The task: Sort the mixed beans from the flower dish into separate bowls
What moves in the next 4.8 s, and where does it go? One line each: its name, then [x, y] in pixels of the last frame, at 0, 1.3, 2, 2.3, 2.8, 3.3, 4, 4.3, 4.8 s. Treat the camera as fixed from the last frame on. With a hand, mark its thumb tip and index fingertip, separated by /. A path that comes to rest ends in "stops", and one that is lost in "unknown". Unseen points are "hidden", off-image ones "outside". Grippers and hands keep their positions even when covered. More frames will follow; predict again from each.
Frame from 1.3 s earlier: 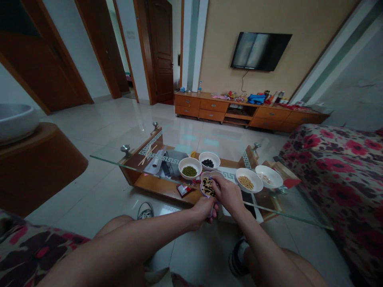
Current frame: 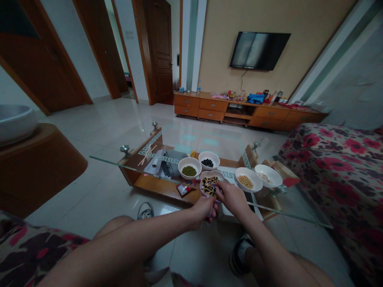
purple tweezers: [215, 185] [214, 186] [255, 180] [247, 181] [227, 189] [224, 190] [223, 189] [231, 186] [252, 180]
right hand: [217, 187]/[216, 187] [217, 188]/[215, 187] [254, 181]/[254, 181] [247, 183]/[246, 182] [228, 192]/[226, 191] [226, 191]/[224, 191] [225, 191]/[223, 190] [231, 186]/[230, 185] [253, 181]/[253, 181]

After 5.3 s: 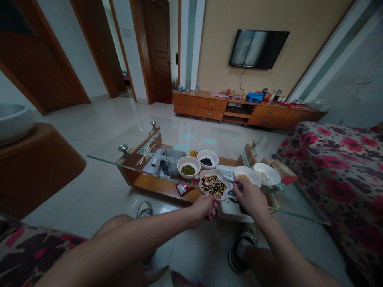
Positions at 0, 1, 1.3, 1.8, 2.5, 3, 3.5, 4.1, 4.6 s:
purple tweezers: [235, 183] [221, 189] [221, 189] [221, 189] [211, 176] [215, 166] [218, 168] [225, 185] [221, 192]
right hand: [235, 185]/[234, 184] [224, 190]/[224, 190] [223, 191]/[222, 190] [223, 191]/[221, 191] [212, 178]/[210, 176] [215, 167]/[215, 166] [219, 170]/[220, 170] [226, 187]/[225, 186] [221, 193]/[220, 194]

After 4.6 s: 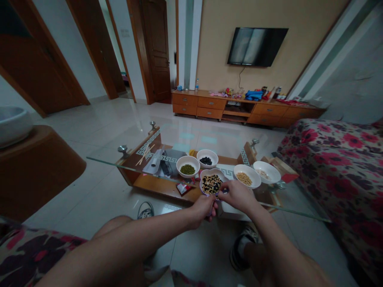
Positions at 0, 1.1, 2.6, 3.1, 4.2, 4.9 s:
purple tweezers: [221, 191] [225, 184] [220, 186] [221, 186] [253, 173] [229, 187]
right hand: [221, 192]/[220, 193] [224, 182]/[225, 185] [222, 186]/[223, 187] [221, 186]/[223, 187] [254, 176]/[258, 177] [229, 187]/[230, 189]

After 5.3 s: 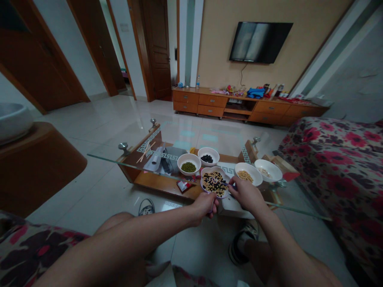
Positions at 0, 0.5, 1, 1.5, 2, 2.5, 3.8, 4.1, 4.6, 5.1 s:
purple tweezers: [229, 184] [228, 184] [227, 184] [234, 178] [251, 173] [227, 181] stops
right hand: [229, 185]/[230, 186] [228, 185]/[229, 186] [228, 185]/[229, 186] [232, 179]/[234, 180] [251, 174]/[254, 176] [228, 181]/[228, 181] stops

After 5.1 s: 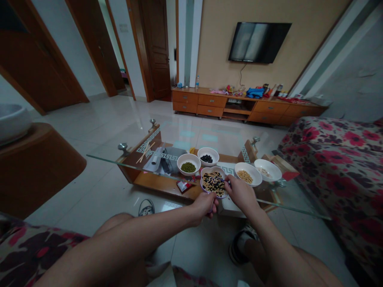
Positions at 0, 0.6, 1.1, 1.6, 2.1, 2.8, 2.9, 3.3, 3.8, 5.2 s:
purple tweezers: [225, 181] [225, 180] [251, 172] [228, 181] [223, 182] [223, 183] [223, 183] [226, 179] [248, 174] [223, 182]
right hand: [226, 182]/[226, 183] [226, 181]/[226, 182] [252, 175]/[254, 175] [229, 182]/[230, 182] [224, 184]/[225, 185] [224, 184]/[225, 185] [224, 184]/[225, 185] [227, 180]/[228, 181] [250, 176]/[252, 177] [224, 185]/[224, 185]

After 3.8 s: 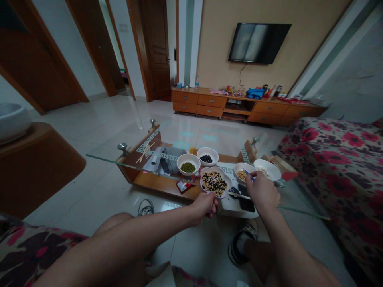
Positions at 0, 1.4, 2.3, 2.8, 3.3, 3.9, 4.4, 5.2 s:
purple tweezers: [248, 174] [222, 182] [221, 183] [221, 182] [245, 173] [239, 176] [219, 185] [217, 185]
right hand: [249, 176]/[251, 178] [223, 185]/[224, 185] [222, 184]/[223, 185] [223, 184]/[223, 184] [246, 175]/[247, 176] [238, 177]/[239, 176] [221, 187]/[220, 186] [218, 189]/[216, 188]

